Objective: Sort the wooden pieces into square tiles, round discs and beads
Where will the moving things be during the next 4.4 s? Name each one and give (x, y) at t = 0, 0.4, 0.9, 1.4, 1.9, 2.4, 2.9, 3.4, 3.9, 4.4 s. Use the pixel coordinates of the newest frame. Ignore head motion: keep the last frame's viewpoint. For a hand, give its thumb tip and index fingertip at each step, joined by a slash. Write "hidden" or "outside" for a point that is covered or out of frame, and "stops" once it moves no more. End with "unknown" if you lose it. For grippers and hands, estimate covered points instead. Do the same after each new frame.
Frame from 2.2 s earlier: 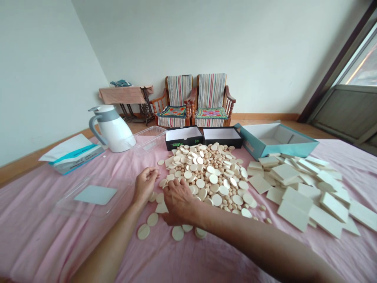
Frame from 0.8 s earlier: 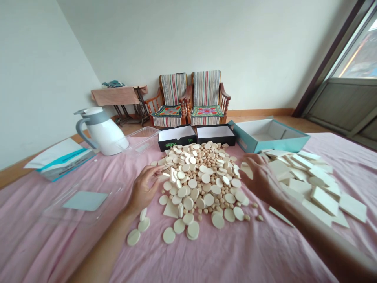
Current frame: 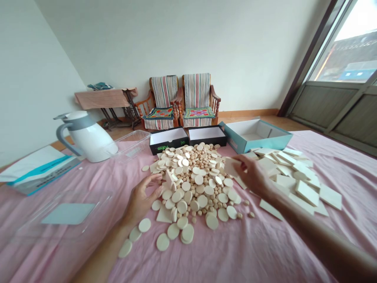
square wooden tile: (169, 179) (164, 180) (172, 188) (233, 156) hidden hidden hidden hidden hidden hidden
square wooden tile: hidden hidden hidden (168, 189) (168, 189) (166, 184) (184, 190) (182, 192) (252, 156) hidden
left hand: (163, 186)/(162, 175) (171, 187)/(166, 168) (170, 190)/(169, 184) (162, 187)/(163, 183) (163, 197)/(168, 180) (164, 190)/(166, 174) (174, 198)/(179, 188) (168, 204)/(172, 202) (162, 194)/(165, 195) (170, 196)/(177, 183)
right hand: (236, 164)/(231, 162) (255, 158)/(253, 153) (185, 192)/(180, 186) (241, 157)/(240, 157) (259, 152)/(258, 149) (211, 178)/(205, 173) (215, 180)/(211, 180) (193, 196)/(175, 186) (249, 162)/(248, 150) (245, 166)/(242, 156)

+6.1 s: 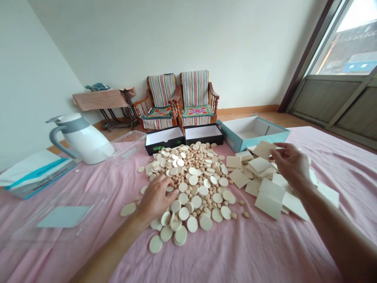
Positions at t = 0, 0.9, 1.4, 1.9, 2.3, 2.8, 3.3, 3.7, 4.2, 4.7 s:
square wooden tile: hidden hidden (165, 188) (152, 175) (185, 182) (260, 156) hidden hidden hidden hidden
square wooden tile: hidden hidden hidden hidden hidden hidden hidden (153, 189) (200, 198) (268, 156)
left hand: (176, 189)/(173, 189) (180, 199)/(177, 190) (165, 194)/(165, 184) (151, 183)/(151, 172) (180, 191)/(179, 175) (168, 203)/(170, 200) (159, 227)/(172, 204) (151, 199)/(159, 178) (197, 212)/(200, 185) (185, 197)/(187, 197)
right hand: (271, 149)/(273, 144) (237, 171)/(233, 168) (257, 168)/(250, 167) (239, 176)/(238, 177) (224, 175)/(219, 174) (263, 155)/(262, 150) (261, 159)/(260, 153) (258, 163)/(255, 157) (218, 193)/(213, 182) (272, 153)/(271, 147)

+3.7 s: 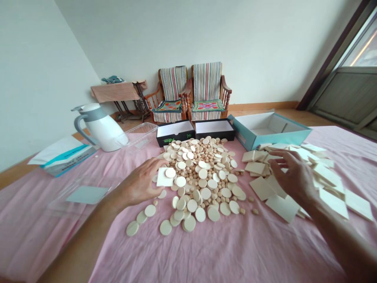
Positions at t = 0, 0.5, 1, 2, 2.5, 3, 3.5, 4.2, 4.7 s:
square wooden tile: (165, 177) (211, 189) (284, 154) (272, 161) (272, 161) (272, 161) hidden hidden hidden
square wooden tile: hidden hidden hidden (188, 188) (176, 179) (181, 174) (183, 175) (179, 183) (227, 160)
square wooden tile: hidden hidden hidden (208, 186) (207, 189) (207, 187) (266, 153) hidden hidden
left hand: (162, 186)/(170, 167) (206, 202)/(210, 177) (193, 188)/(196, 188) (187, 194)/(192, 185) (177, 188)/(178, 172) (178, 181)/(187, 166) (181, 181)/(182, 163) (170, 172)/(170, 164) (172, 173)/(173, 167)
right hand: (272, 160)/(269, 155) (229, 186)/(223, 176) (288, 151)/(288, 145) (207, 175)/(196, 166) (209, 193)/(210, 189) (210, 196)/(209, 184) (261, 158)/(266, 146) (180, 193)/(180, 179) (228, 169)/(226, 152)

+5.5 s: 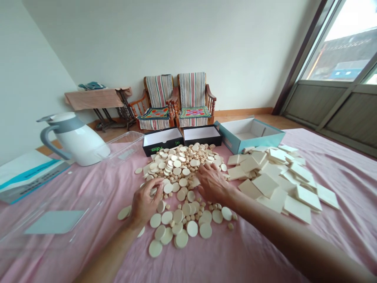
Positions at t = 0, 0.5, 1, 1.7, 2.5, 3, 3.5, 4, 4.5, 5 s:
square wooden tile: (195, 182) (198, 181) (216, 168) hidden hidden hidden hidden hidden hidden hidden
square wooden tile: hidden hidden hidden hidden hidden (187, 178) (260, 155) stops
right hand: (200, 185)/(200, 181) (199, 190)/(200, 179) (220, 175)/(217, 163) (198, 179)/(192, 181) (189, 187)/(190, 175) (190, 186)/(187, 174) (258, 160)/(266, 149) (205, 170)/(198, 173) (195, 170)/(197, 168) (200, 174)/(196, 173)

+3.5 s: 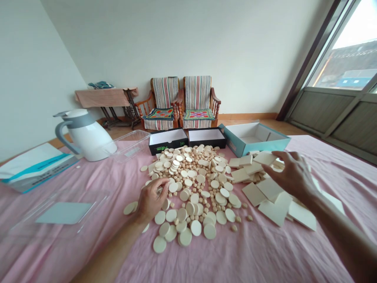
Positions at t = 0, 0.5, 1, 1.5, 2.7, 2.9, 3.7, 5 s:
right hand: (264, 163)/(271, 154) (210, 171)/(203, 174) (200, 170)/(202, 169) (204, 174)/(200, 173) (206, 169)/(201, 167) (202, 168)/(199, 163) (193, 175)/(190, 173) (272, 155)/(270, 150)

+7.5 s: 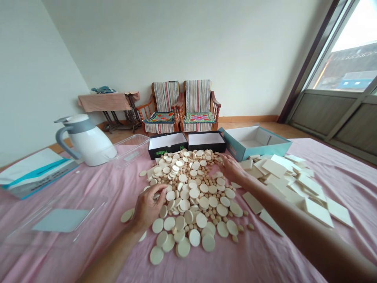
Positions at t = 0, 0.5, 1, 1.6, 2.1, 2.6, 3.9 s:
pile of wooden discs and beads: (190, 194) (190, 194) (189, 196) (185, 199) (183, 200) stops
right hand: (222, 164)/(219, 158) (208, 164)/(214, 165) (208, 174)/(203, 170) (200, 198)/(200, 183) (206, 193)/(205, 181) (221, 197)/(213, 192) (172, 160)/(176, 154)

